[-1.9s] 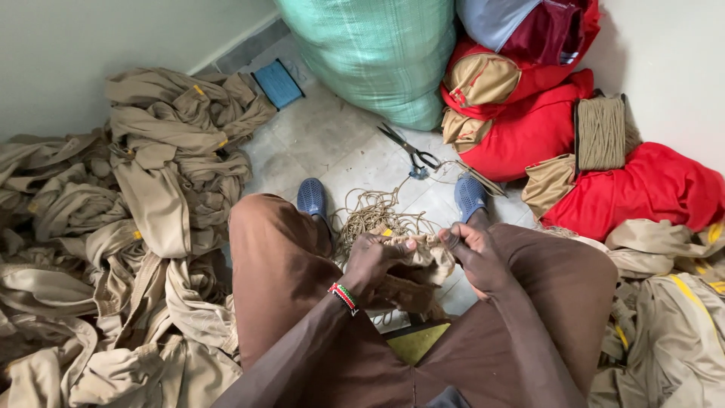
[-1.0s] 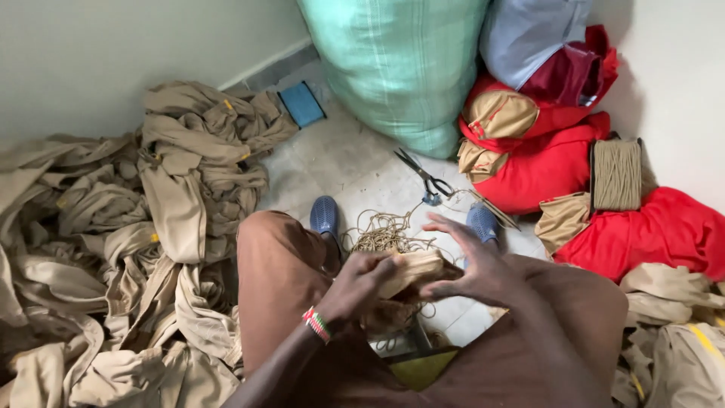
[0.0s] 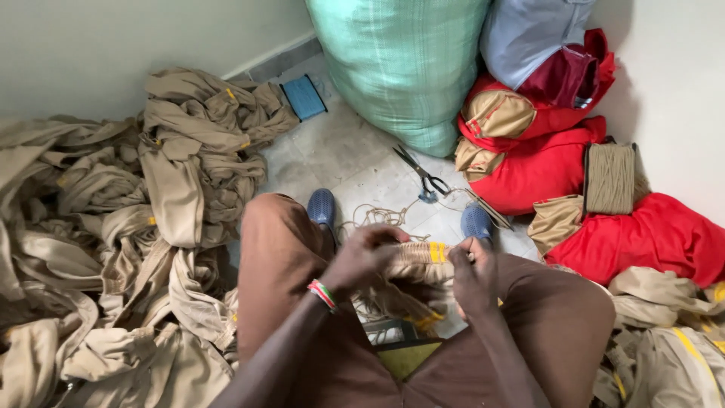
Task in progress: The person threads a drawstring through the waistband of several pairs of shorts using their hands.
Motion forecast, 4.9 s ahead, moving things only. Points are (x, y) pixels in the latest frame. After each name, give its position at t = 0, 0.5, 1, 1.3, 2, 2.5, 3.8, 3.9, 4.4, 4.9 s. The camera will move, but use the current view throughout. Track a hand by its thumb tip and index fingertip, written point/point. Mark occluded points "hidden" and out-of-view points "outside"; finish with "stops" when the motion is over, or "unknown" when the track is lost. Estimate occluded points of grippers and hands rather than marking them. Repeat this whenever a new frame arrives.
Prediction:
tan shorts with yellow stripes: (415, 272) (409, 275) (424, 246) (424, 269) (427, 278) (428, 272) (378, 260) (430, 247) (423, 268) (385, 261)
tan drawstring cord: (379, 218) (379, 218) (379, 218) (379, 218) (379, 218) (379, 218) (379, 218) (379, 218) (379, 218) (456, 239)
left hand: (393, 254)/(403, 244) (404, 252)/(409, 247) (422, 248)/(420, 251) (420, 254)/(417, 256) (412, 266)/(420, 247) (422, 256)/(426, 255) (447, 263)/(442, 241) (436, 266)/(429, 231) (420, 256)/(408, 276) (363, 233)/(353, 249)
right hand: (459, 244)/(452, 262) (418, 253)/(422, 249) unknown

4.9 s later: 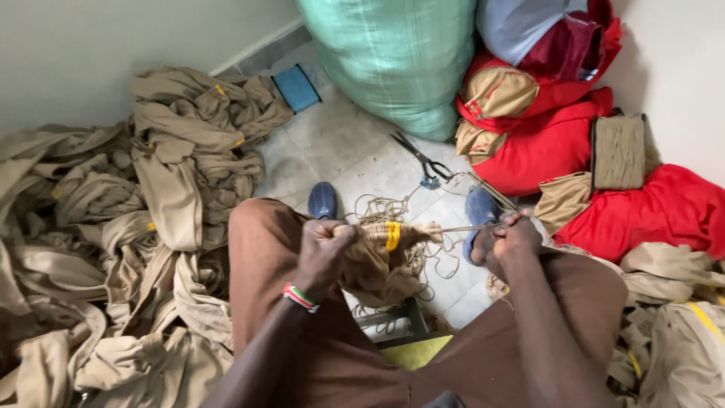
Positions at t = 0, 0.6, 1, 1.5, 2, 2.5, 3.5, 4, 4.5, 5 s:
tan shorts with yellow stripes: (379, 258) (336, 247) (362, 234) (413, 260) (425, 253) (442, 235) (388, 224) (387, 228) (397, 201) (393, 190)
tan drawstring cord: (453, 230) (434, 225) (414, 242) (384, 211) (386, 206) (388, 201) (404, 273) (404, 273) (404, 273) (413, 265)
left hand: (355, 231)/(345, 248) (299, 217)/(297, 226) (407, 263)/(410, 258) (391, 233)/(396, 230) (395, 225)/(400, 220) (372, 204)/(371, 185) (324, 182)/(324, 183) (357, 198)/(362, 202) (392, 180)/(394, 188) (380, 169)/(384, 180)
right hand: (516, 216)/(517, 214) (519, 216)/(499, 210) (418, 212)/(411, 226) (442, 247)/(462, 234) (474, 229)/(491, 223) (511, 213)/(529, 213) (478, 238)/(480, 240) (451, 242)/(462, 248) (439, 186)/(442, 188) (435, 176)/(441, 164)

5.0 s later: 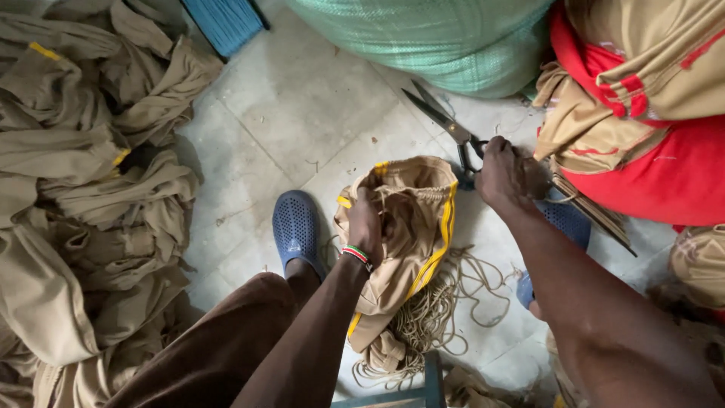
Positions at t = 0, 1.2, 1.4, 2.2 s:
tan shorts with yellow stripes: (399, 238) (381, 253) stops
black-handled scissors: (458, 131) (424, 311) (374, 346) (382, 240)
tan drawstring cord: (436, 300) (418, 315) (407, 323) (415, 315)
left hand: (376, 190)/(386, 199) (333, 261)/(343, 262) (314, 289)/(328, 288) (303, 289)/(317, 293)
right hand: (478, 171)/(492, 150) (430, 337)/(443, 323) (390, 373)/(399, 364) (410, 272)/(410, 266)

